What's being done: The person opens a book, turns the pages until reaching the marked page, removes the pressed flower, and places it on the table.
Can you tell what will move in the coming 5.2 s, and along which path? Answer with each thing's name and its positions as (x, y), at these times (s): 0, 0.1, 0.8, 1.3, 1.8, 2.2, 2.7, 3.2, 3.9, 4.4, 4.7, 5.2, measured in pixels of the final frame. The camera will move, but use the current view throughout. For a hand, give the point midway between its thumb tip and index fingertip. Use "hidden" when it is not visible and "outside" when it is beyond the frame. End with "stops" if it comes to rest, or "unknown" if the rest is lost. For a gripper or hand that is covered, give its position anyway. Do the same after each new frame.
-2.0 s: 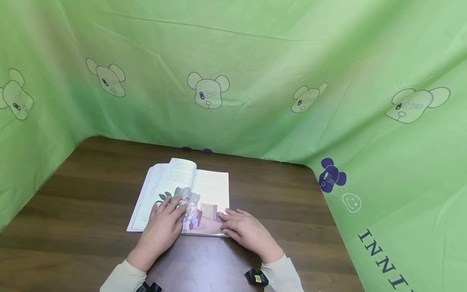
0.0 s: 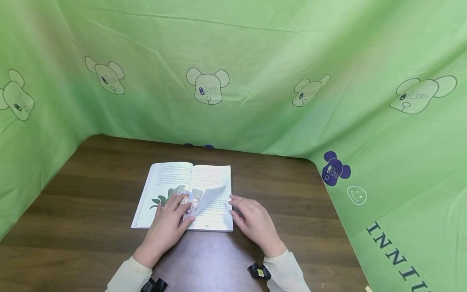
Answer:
left hand: (205, 211) (203, 207) (191, 196) (195, 199) (197, 205) (195, 207) (198, 208) (203, 214) (207, 218) (199, 199) (195, 196) (197, 201)
right hand: (242, 208) (241, 210) (234, 222) (235, 223) (237, 223) (238, 225) (239, 223) (239, 219) (238, 210) (236, 211) (233, 219) (234, 221)

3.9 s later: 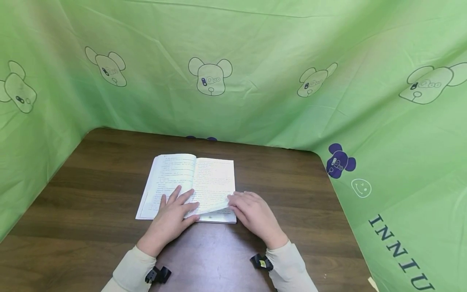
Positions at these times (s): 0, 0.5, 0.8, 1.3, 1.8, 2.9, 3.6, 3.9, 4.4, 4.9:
left hand: (211, 211) (203, 193) (198, 190) (200, 195) (200, 201) (209, 209) (211, 212) (211, 211) (203, 192) (200, 190)
right hand: (242, 204) (240, 205) (237, 213) (238, 215) (238, 214) (243, 218) (240, 205) (242, 204) (241, 203) (239, 215)

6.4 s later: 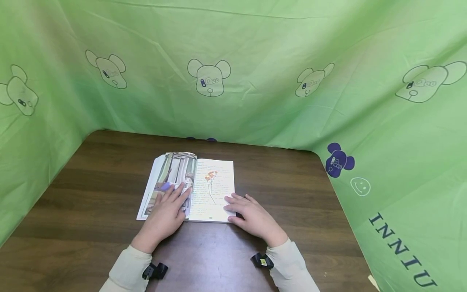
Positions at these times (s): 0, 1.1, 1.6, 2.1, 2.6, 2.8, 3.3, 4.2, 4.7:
right hand: (240, 214) (232, 208) (230, 209) (229, 207) (231, 205) (230, 206) (227, 205) (229, 203) (231, 201)

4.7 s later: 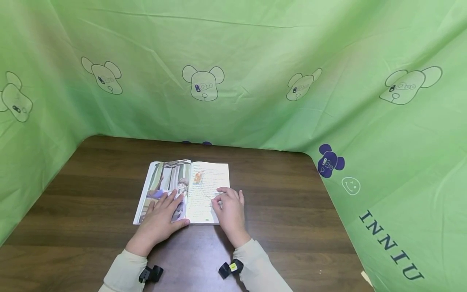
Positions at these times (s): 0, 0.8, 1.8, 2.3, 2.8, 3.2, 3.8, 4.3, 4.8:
pressed orange flower: (200, 181) (217, 174) (239, 177) (242, 180) stops
right hand: (226, 202) (241, 195) (261, 196) (264, 199) (264, 201) (264, 201) (263, 202) (263, 195) (250, 199)

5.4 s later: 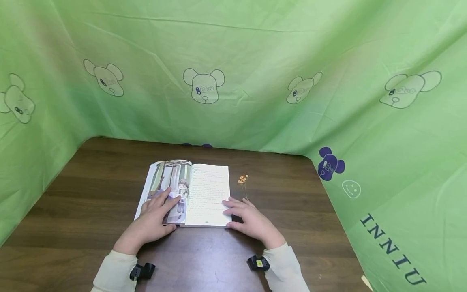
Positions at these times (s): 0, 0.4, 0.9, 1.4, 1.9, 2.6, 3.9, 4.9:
illustrated paperback book: (188, 195) (188, 195) (187, 195) (188, 195) (188, 194) (190, 193) (193, 190) (206, 191)
left hand: (189, 211) (187, 210) (187, 209) (188, 209) (188, 208) (186, 205) (188, 187) (217, 188)

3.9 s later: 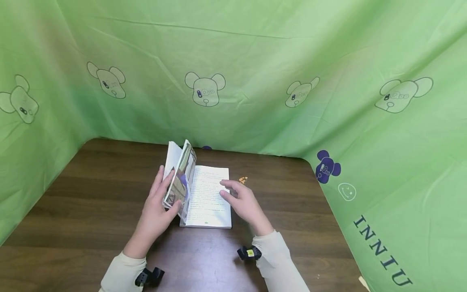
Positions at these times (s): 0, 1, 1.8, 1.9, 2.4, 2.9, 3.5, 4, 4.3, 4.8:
illustrated paperback book: (194, 191) (206, 192) stops
left hand: (189, 187) (218, 188) (232, 204) (230, 206) (222, 210) (217, 212) stops
right hand: (233, 187) (236, 165) (237, 167) (236, 168) (234, 180) (239, 183) (240, 190) (239, 194) (236, 197) unknown

